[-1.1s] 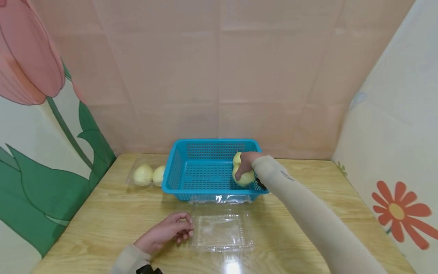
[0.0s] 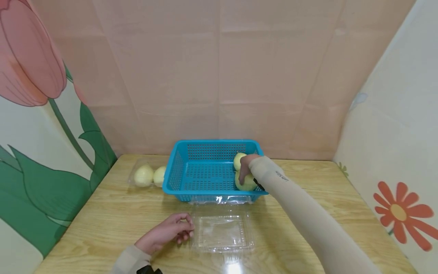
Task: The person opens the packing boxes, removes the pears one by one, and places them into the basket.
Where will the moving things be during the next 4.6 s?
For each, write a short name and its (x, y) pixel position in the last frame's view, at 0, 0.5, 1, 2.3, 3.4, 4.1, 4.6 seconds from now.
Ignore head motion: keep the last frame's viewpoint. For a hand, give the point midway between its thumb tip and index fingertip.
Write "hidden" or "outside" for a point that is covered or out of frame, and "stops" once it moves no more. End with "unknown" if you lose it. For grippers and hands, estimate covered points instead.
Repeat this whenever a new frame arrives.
clear plastic clamshell box: (222, 226) (222, 226) (222, 226) (223, 225) (229, 225) (259, 224) (280, 220)
left hand: (201, 229) (201, 229) (201, 229) (201, 228) (194, 221) (176, 207) (163, 201)
right hand: (250, 176) (253, 174) (254, 171) (263, 215) (261, 216) (288, 216) (307, 209)

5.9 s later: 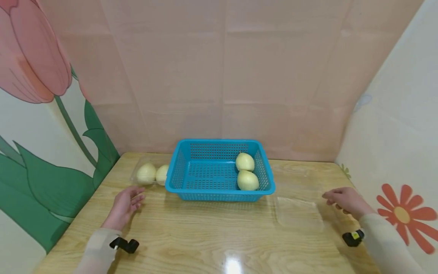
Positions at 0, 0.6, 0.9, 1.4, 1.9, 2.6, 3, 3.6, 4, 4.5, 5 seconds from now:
clear plastic clamshell box: (297, 199) (301, 193) stops
clear plastic clamshell box: (150, 171) (150, 171) (150, 171) (150, 171) (150, 172) (148, 177) (146, 180) (143, 186) (141, 191) (140, 195) (140, 202)
yellow pear: (162, 174) (162, 174) (162, 174) (162, 174) (162, 174) (160, 180) (157, 186) (154, 191) (151, 198) (150, 201) (151, 207)
yellow pear with stem: (146, 174) (146, 174) (146, 174) (146, 174) (146, 174) (141, 179) (137, 183) (134, 188) (132, 192) (129, 197) (128, 204)
left hand: (147, 189) (143, 183) (140, 180) (144, 184) (138, 181) (132, 184) (129, 186) (124, 191) (122, 193) (124, 199) (123, 203)
right hand: (332, 196) (327, 184) (331, 182) (331, 208) (333, 204) (329, 218) (326, 220) (326, 217) (323, 221) (321, 226) (321, 230)

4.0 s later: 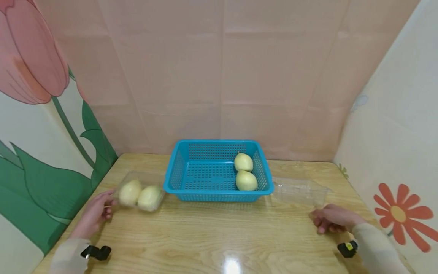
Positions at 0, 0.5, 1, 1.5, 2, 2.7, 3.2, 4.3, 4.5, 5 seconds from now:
clear plastic clamshell box: (140, 192) (138, 196) (138, 203) (141, 212) (144, 218) (165, 223) (188, 224) (217, 224) stops
yellow pear: (150, 199) (149, 202) (149, 208) (152, 218) (155, 223) (178, 228) (201, 228) (229, 229) stops
yellow pear with stem: (130, 193) (128, 198) (126, 205) (129, 214) (132, 220) (153, 226) (176, 225) (203, 224) stops
left hand: (120, 194) (122, 200) (121, 204) (122, 212) (125, 217) (148, 221) (169, 221) (196, 219) stops
right hand: (322, 221) (319, 225) (320, 230) (308, 227) (296, 229) (294, 230) (286, 228) (261, 223) (258, 224) (256, 224)

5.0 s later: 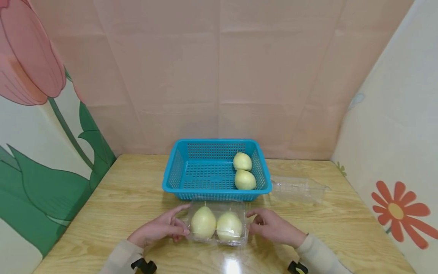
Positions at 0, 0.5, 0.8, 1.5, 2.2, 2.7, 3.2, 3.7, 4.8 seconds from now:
yellow pear: (229, 227) (233, 226) (235, 226) (239, 222) (239, 222) (239, 222) (239, 222) (239, 222) hidden
left hand: (196, 218) (198, 221) (200, 223) (202, 237) (202, 238) (202, 237) (205, 236) (205, 234) (203, 233)
right hand: (255, 222) (256, 219) (258, 216) (212, 243) (206, 242) (207, 240) (205, 236) (210, 236) (226, 220)

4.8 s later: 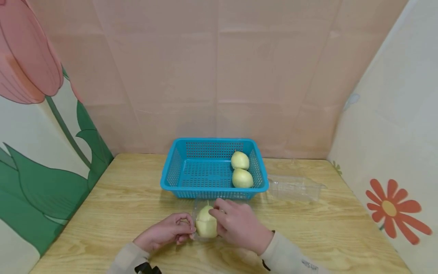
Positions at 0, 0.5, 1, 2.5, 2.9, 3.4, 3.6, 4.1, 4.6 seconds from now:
clear plastic clamshell box: (222, 218) (222, 219) (221, 219) (217, 220) (217, 220) (215, 220) stops
yellow pear: hidden hidden (229, 227) (228, 228) (228, 227) (235, 224) (239, 225) (253, 224) (256, 208)
left hand: (201, 230) (202, 229) (202, 221) (198, 224) (198, 224) (196, 223) stops
right hand: (223, 218) (231, 226) (235, 225) (232, 228) (233, 227) (239, 225) (243, 226) (256, 225) (260, 208)

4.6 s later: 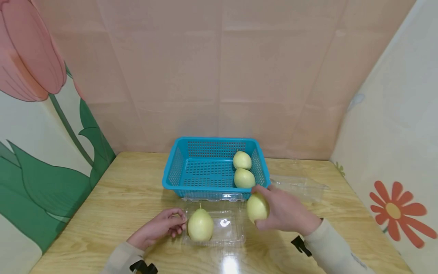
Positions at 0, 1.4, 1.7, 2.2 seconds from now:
yellow pear: (258, 209) (238, 166) (233, 160) hidden
right hand: (262, 208) (242, 162) (239, 155) unknown

